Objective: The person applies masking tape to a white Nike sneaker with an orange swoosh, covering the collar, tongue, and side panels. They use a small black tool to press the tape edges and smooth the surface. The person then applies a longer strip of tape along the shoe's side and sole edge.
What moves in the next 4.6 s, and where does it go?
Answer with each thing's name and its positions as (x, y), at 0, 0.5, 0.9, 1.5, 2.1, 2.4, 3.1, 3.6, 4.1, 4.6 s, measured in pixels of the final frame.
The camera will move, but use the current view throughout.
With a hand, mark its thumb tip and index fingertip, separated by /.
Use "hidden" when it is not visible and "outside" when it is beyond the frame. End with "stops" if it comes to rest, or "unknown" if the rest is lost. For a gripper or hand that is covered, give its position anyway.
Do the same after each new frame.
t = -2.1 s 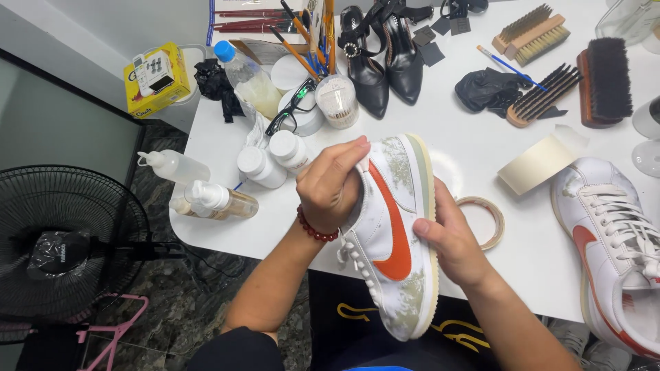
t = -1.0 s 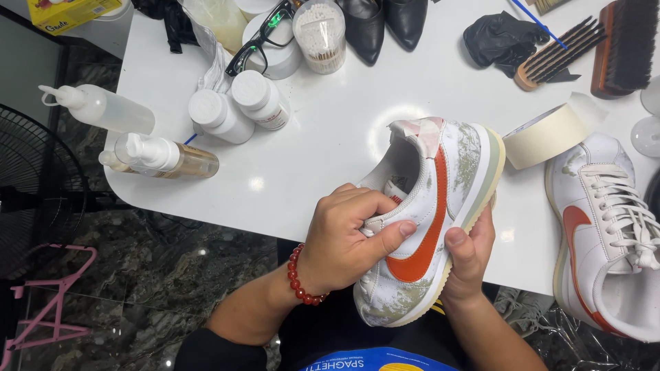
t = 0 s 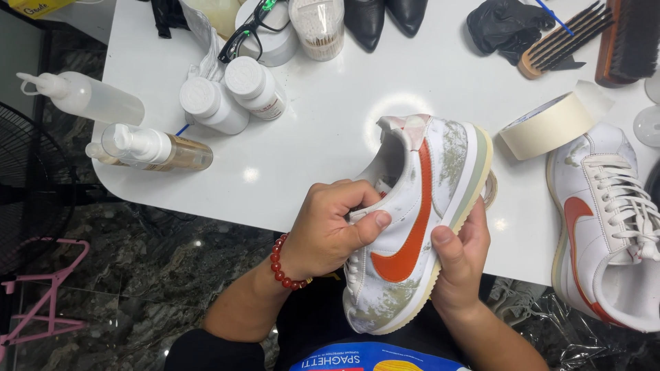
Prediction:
white Nike sneaker with orange swoosh and taped heel tab: (415, 222) (411, 230) (377, 255) (358, 217) (359, 155) (357, 157) (356, 158) (356, 161) (356, 164) (362, 165)
small dark sandpaper square: hidden hidden hidden hidden hidden hidden outside outside outside (458, 5)
left hand: (388, 218)/(381, 219) (380, 235)/(361, 237) (366, 252)/(339, 249) (368, 192)/(350, 207) (372, 112)/(352, 133) (370, 115)/(349, 135) (369, 118)/(351, 138) (367, 120)/(349, 142) (369, 122)/(352, 144) (393, 117)/(380, 127)
right hand: (443, 228)/(445, 177) (422, 255)/(455, 193) (414, 259)/(430, 219) (403, 201)/(400, 176) outside outside outside outside outside (454, 10)/(456, 4)

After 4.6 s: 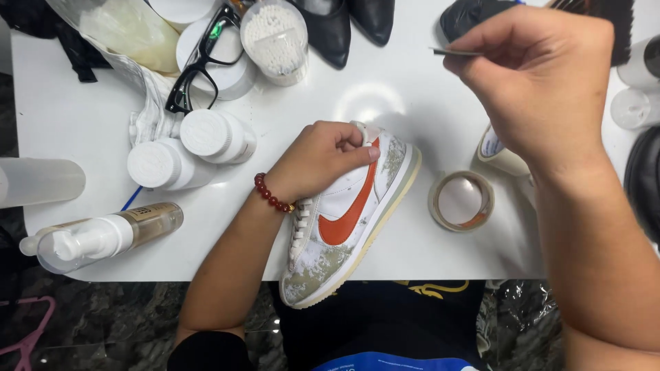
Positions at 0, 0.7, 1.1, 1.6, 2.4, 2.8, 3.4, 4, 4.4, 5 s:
white Nike sneaker with orange swoosh and taped heel tab: (345, 216) (349, 231) (344, 223) (339, 218) (341, 221) (342, 232) (343, 237) (343, 243) stops
small dark sandpaper square: (456, 53) (399, 177) (387, 161) (374, 146) (378, 153) (390, 183) (401, 173) (435, 172) (389, 167) (382, 189)
left hand: (375, 160)/(359, 166) (379, 177)/(374, 189) (370, 174)/(366, 184) (367, 170)/(372, 175) (366, 172)/(369, 179) (375, 186)/(363, 196) (376, 186)/(369, 197) (375, 186)/(368, 197) (376, 185)/(374, 194) (374, 183)/(371, 192)
right hand: (451, 58)/(454, 51) (410, 169)/(399, 152) (387, 171)/(392, 153) (388, 162)/(381, 141) (388, 167)/(379, 154) (401, 194)/(391, 177) (411, 189)/(410, 188) (444, 174)/(447, 178) (400, 175)/(392, 166) (400, 186)/(389, 177)

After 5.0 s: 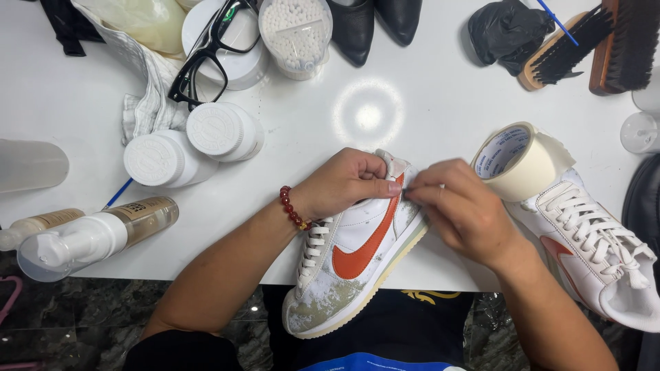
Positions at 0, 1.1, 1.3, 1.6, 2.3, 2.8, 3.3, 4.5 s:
white Nike sneaker with orange swoosh and taped heel tab: (354, 247) (357, 245) (360, 246) (359, 245) (359, 244) (370, 247) (388, 249) (384, 261)
small dark sandpaper square: (406, 194) (411, 202) (442, 179) (416, 181) (427, 204) (472, 208) (438, 194) (434, 187)
left hand: (396, 185)/(390, 194) (398, 186)/(381, 198) (399, 187)/(386, 198) (400, 186)/(384, 198) (398, 187)/(382, 199) (385, 219)/(381, 209) (402, 242)/(394, 217) (394, 267)/(377, 241)
right hand: (425, 192)/(418, 182) (425, 214)/(416, 204) (453, 189)/(446, 178) (428, 191)/(423, 181) (436, 223)/(428, 214) (492, 206)/(466, 195) (449, 203)/(453, 191) (447, 219)/(438, 203)

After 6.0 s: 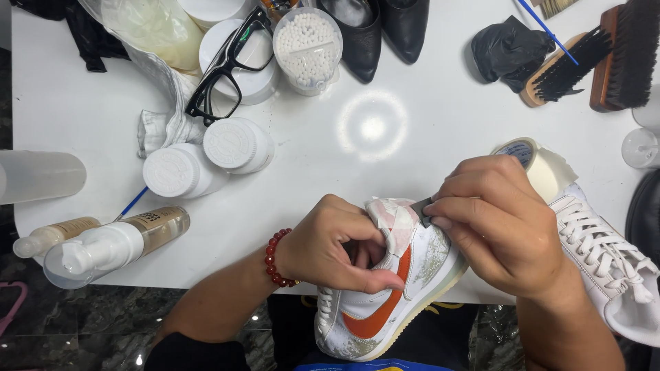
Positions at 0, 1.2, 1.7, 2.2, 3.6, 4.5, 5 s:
white Nike sneaker with orange swoosh and taped heel tab: (387, 280) (371, 259) (380, 246) (381, 247) (386, 252) (386, 258) (379, 259)
small dark sandpaper square: (424, 209) (410, 297) (414, 300) (411, 304) (520, 188) stops
left hand: (393, 289)/(378, 262) (378, 218)/(379, 205) (377, 222)/(386, 185) (378, 230)/(388, 186) (393, 268)/(398, 250) (360, 246)/(372, 239) (335, 231)/(341, 221)
right hand: (439, 229)/(435, 213) (415, 285)/(417, 287) (418, 285)/(422, 286) (411, 289)/(416, 287) (414, 263)/(409, 215) (400, 296)/(410, 231) (390, 317)/(401, 272)

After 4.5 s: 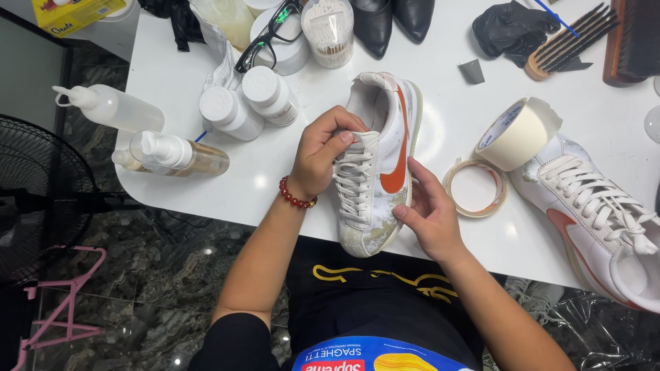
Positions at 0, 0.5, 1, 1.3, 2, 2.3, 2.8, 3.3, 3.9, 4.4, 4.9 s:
white Nike sneaker with orange swoosh and taped heel tab: (378, 165) (370, 162) (373, 163) (373, 162) (388, 131) (417, 124) (406, 134) (396, 151) (392, 167) (315, 177) (345, 171)
left hand: (349, 136)/(360, 135) (332, 130)/(339, 128) (371, 163)/(369, 142) (334, 355)/(363, 300) outside unknown
right hand: (395, 208)/(407, 159) (385, 224)/(393, 180) (412, 203)/(407, 165) (407, 202)/(409, 166) (385, 220)/(455, 162) (427, 210)/(471, 160) (448, 219)/(464, 168) (464, 241)/(458, 172) (447, 234)/(438, 180) (418, 336)/(429, 309) (523, 347)/(531, 327)

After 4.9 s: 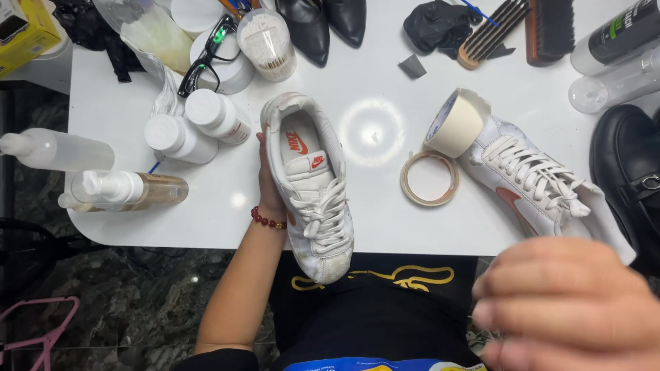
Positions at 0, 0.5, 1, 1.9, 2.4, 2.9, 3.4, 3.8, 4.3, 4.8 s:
white Nike sneaker with orange swoosh and taped heel tab: (307, 185) (321, 188) (332, 172) (321, 147) (308, 131) (316, 144) (344, 147) (347, 145) (321, 130) (360, 191)
white Nike sneaker with orange swoosh: (541, 191) (541, 158) (571, 164) stops
wide roll of cream masking tape: (455, 123) (455, 123) (451, 92) (479, 91) (471, 91) (463, 95) (465, 95) (467, 94) (456, 157) (456, 195)
left hand: (255, 132)/(311, 120) (271, 131)/(317, 114) (275, 128)/(299, 104) (270, 154)/(237, 134) (286, 165)/(222, 143) (333, 180)/(248, 173) (363, 199)/(318, 196) (357, 204)/(326, 207) (289, 169)/(241, 146) (321, 138)/(319, 119)
right hand: (488, 334)/(490, 313) (527, 169)/(571, 129) (426, 105)/(474, 46) (464, 101)/(513, 60) (454, 101)/(502, 64) (445, 104)/(489, 69) (448, 104)/(489, 70) (449, 103)/(490, 70) (442, 176)/(505, 128) (443, 209)/(485, 157)

